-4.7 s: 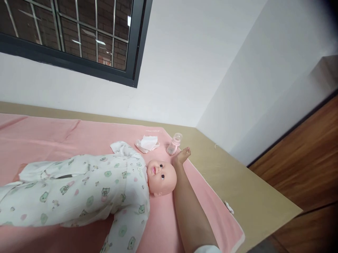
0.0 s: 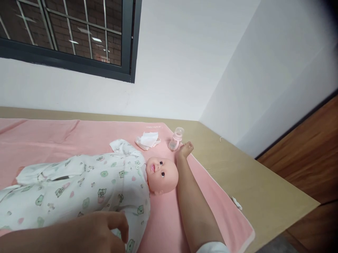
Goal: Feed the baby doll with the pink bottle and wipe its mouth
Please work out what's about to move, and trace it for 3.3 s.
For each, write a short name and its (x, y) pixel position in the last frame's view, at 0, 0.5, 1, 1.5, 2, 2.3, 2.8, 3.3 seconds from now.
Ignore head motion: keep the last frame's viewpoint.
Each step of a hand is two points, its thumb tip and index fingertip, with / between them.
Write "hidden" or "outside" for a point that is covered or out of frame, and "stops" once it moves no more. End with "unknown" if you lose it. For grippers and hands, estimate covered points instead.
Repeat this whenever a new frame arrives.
pink baby bottle: (176, 141) (176, 141) (175, 140) (175, 140) (175, 140) (175, 141) (173, 135) (141, 133)
clear bottle cap: (180, 132) (180, 132) (180, 132) (180, 132) (178, 131) (179, 131) (179, 125) (145, 119)
right hand: (190, 141)/(188, 139) (186, 131)/(189, 129) (179, 130)/(187, 125) (179, 130)/(187, 126) (175, 132)/(183, 125) (174, 135)/(184, 126) (172, 128)/(182, 119) (133, 128)/(148, 106)

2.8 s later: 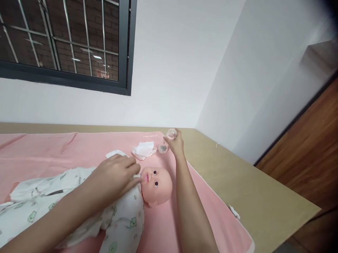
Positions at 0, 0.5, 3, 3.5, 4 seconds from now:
pink baby bottle: (166, 143) (133, 144) (70, 156) stops
clear bottle cap: (172, 134) (137, 131) (168, 154) stops
left hand: (139, 175)/(133, 178) (128, 151)/(120, 131) (64, 155)/(64, 148) unknown
right hand: (165, 137)/(175, 128) (125, 140)/(139, 119) (172, 147)/(175, 147) (179, 147)/(179, 145) (176, 147)/(173, 145)

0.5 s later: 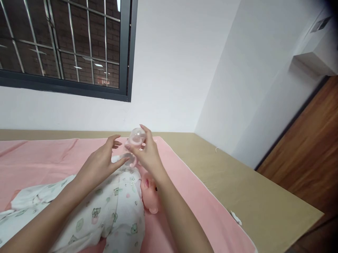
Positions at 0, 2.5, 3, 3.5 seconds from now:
pink baby bottle: (134, 150) (72, 162) (74, 160) (74, 160)
clear bottle cap: (137, 136) (168, 159) stops
left hand: (129, 156)/(121, 137) (66, 161)/(65, 155) unknown
right hand: (126, 146)/(140, 125) (171, 151)/(175, 152) (178, 152)/(178, 150) (175, 152)/(173, 150)

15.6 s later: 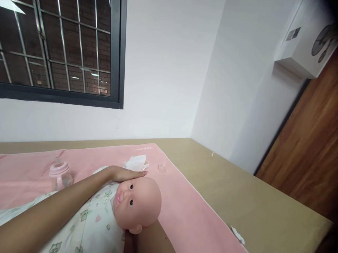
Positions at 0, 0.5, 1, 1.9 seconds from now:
left hand: (148, 171)/(147, 185) (146, 172)/(146, 185) (151, 175)/(150, 185) (122, 176)/(125, 167)

